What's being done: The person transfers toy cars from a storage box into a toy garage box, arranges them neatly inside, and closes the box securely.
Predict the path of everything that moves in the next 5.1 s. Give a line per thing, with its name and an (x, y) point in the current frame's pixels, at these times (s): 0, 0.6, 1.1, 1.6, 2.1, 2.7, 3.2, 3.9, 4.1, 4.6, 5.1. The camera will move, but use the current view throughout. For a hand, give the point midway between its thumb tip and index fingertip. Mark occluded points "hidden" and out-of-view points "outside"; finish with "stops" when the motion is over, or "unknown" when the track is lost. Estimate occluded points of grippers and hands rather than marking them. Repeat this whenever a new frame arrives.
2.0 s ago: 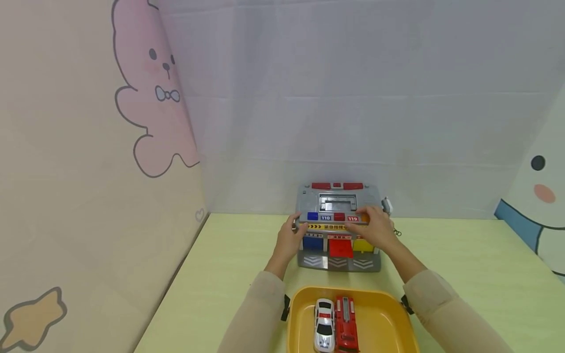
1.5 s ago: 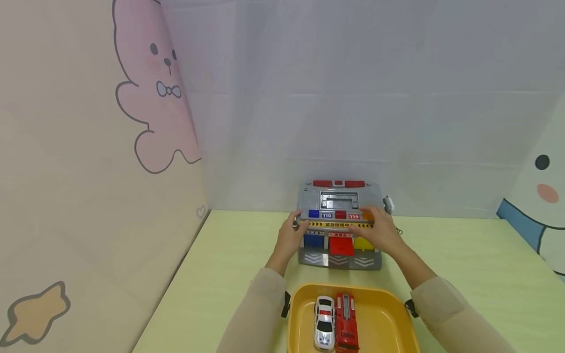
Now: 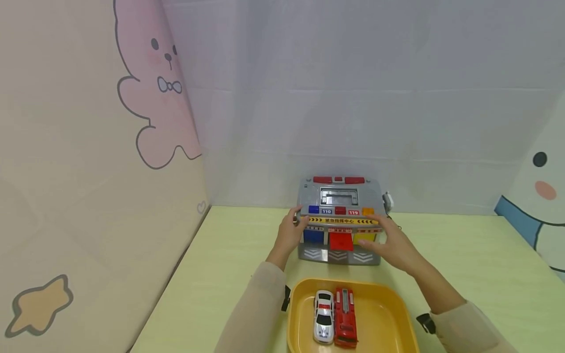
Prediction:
right hand: (361, 229) (357, 248) (353, 270) (350, 285) (350, 295) (348, 304) (343, 309) stops

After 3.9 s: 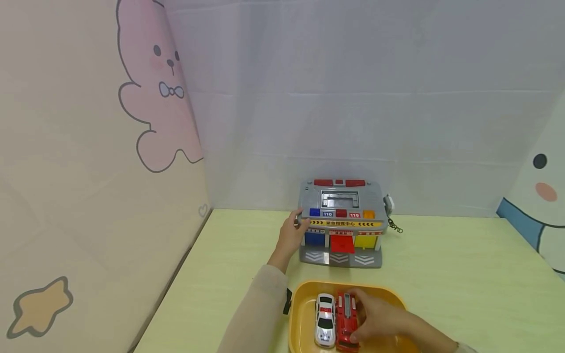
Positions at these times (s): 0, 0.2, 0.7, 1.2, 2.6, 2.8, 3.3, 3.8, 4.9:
red toy fire truck: (347, 320) (347, 319) (348, 319) (349, 320) (355, 303) (357, 301) (362, 290) (366, 279) (366, 264)
right hand: (345, 315) (345, 315) (346, 315) (347, 314) (354, 296) (357, 293) (363, 282) (367, 271) (366, 256)

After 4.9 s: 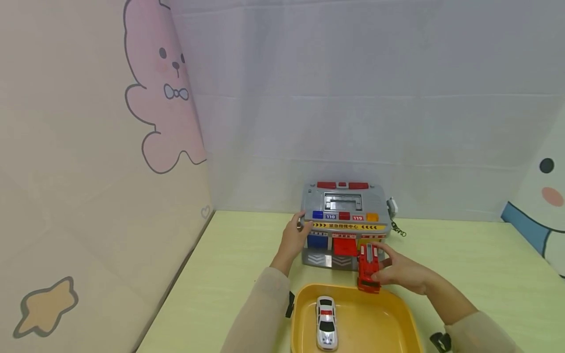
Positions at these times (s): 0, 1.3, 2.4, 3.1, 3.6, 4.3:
red toy fire truck: (369, 268) (358, 268) (346, 270) (343, 267) (343, 263) (343, 260)
right hand: (369, 259) (358, 257) (349, 261) (348, 256) stops

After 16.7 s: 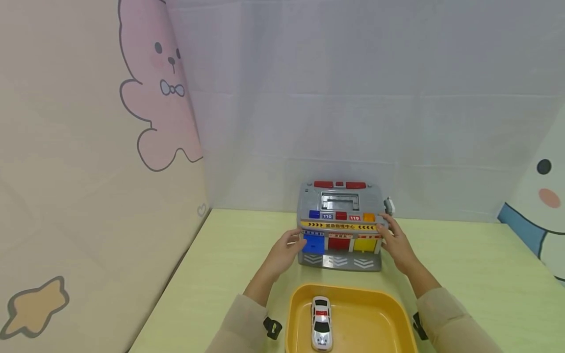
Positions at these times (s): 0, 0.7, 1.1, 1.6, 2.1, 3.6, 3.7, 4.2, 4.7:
left hand: (303, 235) (307, 253) (311, 265) (318, 285) (324, 306) (322, 321) (322, 321) (326, 320) (331, 316)

